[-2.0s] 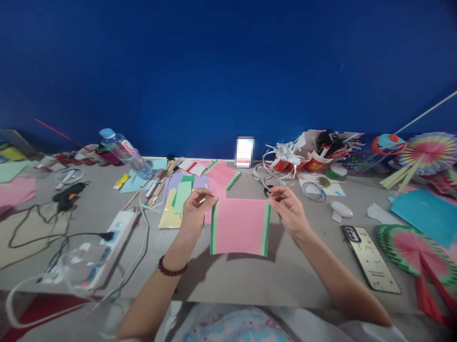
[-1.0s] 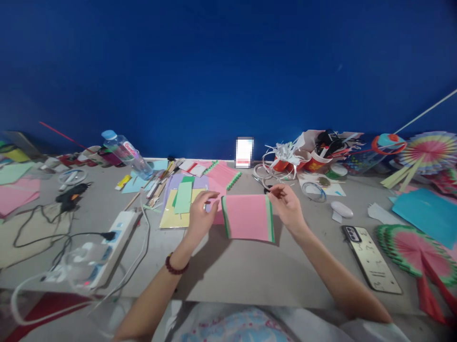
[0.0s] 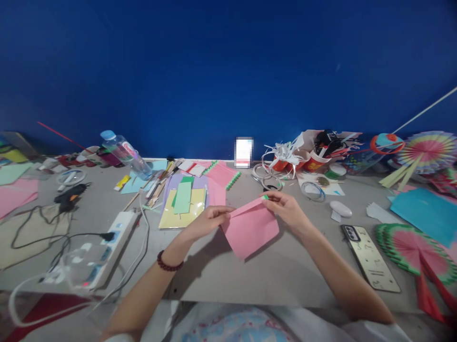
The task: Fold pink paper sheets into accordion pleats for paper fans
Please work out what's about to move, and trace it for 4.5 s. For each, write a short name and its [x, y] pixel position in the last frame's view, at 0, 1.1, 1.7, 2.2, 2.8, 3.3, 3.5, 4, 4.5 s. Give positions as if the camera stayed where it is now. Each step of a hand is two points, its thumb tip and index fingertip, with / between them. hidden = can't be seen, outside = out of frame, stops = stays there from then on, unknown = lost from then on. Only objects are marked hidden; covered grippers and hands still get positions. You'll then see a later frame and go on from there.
pink paper sheet with green edges: [251, 228] [246, 227] [250, 228] [252, 212] [251, 208] [250, 208] [250, 209] [248, 214] [246, 210]
left hand: [234, 215]/[241, 213] [229, 207]/[231, 206] [230, 212]/[233, 211] [246, 209]/[252, 209] [246, 204]/[251, 199] [247, 204]/[248, 205] [249, 205]/[248, 207] [243, 200]/[245, 203] [240, 202]/[243, 203]
right hand: [262, 199]/[260, 197] [257, 199]/[259, 203] [257, 203]/[257, 203] [257, 210]/[255, 202] [259, 204]/[248, 204] [257, 205]/[250, 206] [259, 207]/[251, 210] [263, 200]/[255, 191] [255, 197]/[253, 199]

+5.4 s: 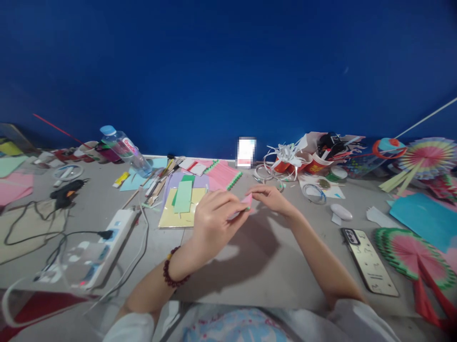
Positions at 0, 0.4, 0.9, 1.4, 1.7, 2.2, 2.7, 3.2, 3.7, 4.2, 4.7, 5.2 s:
pink paper sheet with green edges: [247, 201] [247, 206] [241, 200] [245, 188] [245, 205] stops
left hand: [248, 209]/[248, 210] [251, 215]/[249, 219] [234, 206]/[235, 209] [228, 211]/[232, 214] [232, 225]/[230, 232] [228, 242]/[235, 228] [233, 224]/[236, 223] [233, 221]/[237, 222] [235, 218]/[237, 218] [233, 218]/[234, 218] [231, 218]/[231, 220] [228, 218]/[227, 223]
right hand: [250, 195]/[245, 196] [245, 200]/[239, 202] [256, 193]/[250, 191] [272, 207]/[263, 204] [270, 224]/[260, 222] [270, 236]/[258, 224] [264, 225]/[259, 223] [265, 220]/[260, 220] [264, 217]/[260, 217] [265, 216]/[261, 218] [266, 218]/[262, 219] [267, 219]/[261, 219]

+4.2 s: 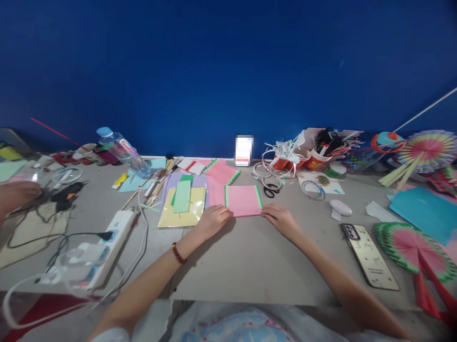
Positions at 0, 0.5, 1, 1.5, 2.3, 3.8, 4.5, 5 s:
left hand: [232, 216]/[232, 217] [229, 216]/[229, 218] [227, 216]/[226, 221] [224, 221]/[227, 226] [229, 228]/[230, 225] [238, 235]/[241, 216] [237, 223]/[239, 217] [239, 216]/[239, 217]
right hand: [263, 214]/[260, 215] [265, 216]/[260, 216] [266, 217]/[260, 217] [266, 218]/[261, 219] [266, 221]/[258, 216] [256, 229]/[250, 215] [259, 219]/[252, 214] [257, 211]/[255, 209]

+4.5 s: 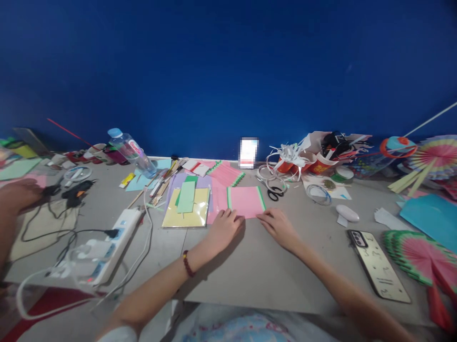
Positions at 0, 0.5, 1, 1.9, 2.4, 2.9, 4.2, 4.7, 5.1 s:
pink paper sheet with green edges: [246, 201] [245, 201] [248, 202] [257, 199] [255, 216] [251, 208] [251, 197] [246, 201] [249, 203]
left hand: [241, 225]/[243, 219] [243, 219]/[243, 219] [240, 212]/[241, 212] [254, 199]/[259, 198] [253, 199]/[258, 197] [248, 198]/[251, 202] [234, 193]/[232, 193] [244, 205]/[249, 202] [247, 206]/[254, 205]
right hand: [263, 222]/[256, 217] [261, 214]/[259, 212] [263, 208]/[263, 209] [262, 197]/[260, 200] [265, 196]/[265, 200] [266, 194]/[264, 195] [277, 184]/[277, 186] [262, 190]/[261, 191] [259, 191]/[257, 192]

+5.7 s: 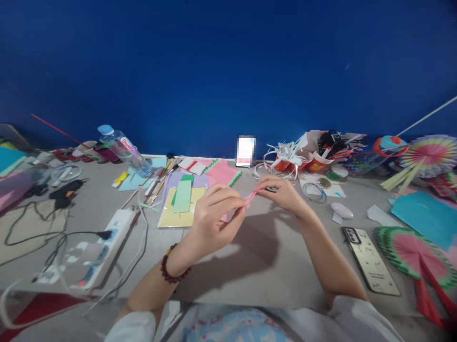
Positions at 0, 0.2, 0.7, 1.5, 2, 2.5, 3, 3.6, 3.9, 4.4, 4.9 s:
pink paper sheet with green edges: [247, 201] [245, 200] [241, 185] [249, 215] [246, 216] [246, 216] [250, 221] [250, 226] [250, 189] [243, 203] [243, 203]
left hand: [244, 206]/[251, 208] [243, 204]/[248, 205] [223, 177]/[220, 176] [237, 204]/[246, 202] [236, 200]/[239, 196] [231, 199]/[231, 198] [227, 204]/[235, 207] [229, 209]/[233, 211] [228, 194]/[232, 198] [230, 223]/[232, 225] [233, 231]/[239, 221]
right hand: [255, 190]/[254, 192] [259, 188]/[257, 189] [267, 180]/[264, 174] [261, 179]/[256, 177] [258, 191]/[257, 190] [257, 196]/[256, 197] [259, 201]/[257, 203] [262, 205]/[260, 207] [270, 193]/[265, 192] [265, 220]/[258, 218] [263, 228]/[254, 219]

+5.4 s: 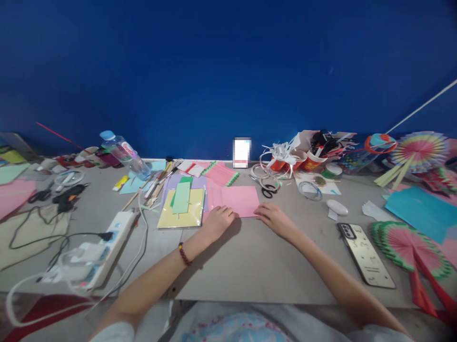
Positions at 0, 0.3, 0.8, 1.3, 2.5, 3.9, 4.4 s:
left hand: [232, 217]/[236, 217] [231, 218]/[233, 220] [232, 210]/[234, 211] [229, 213]/[234, 213] [224, 213]/[226, 216] stops

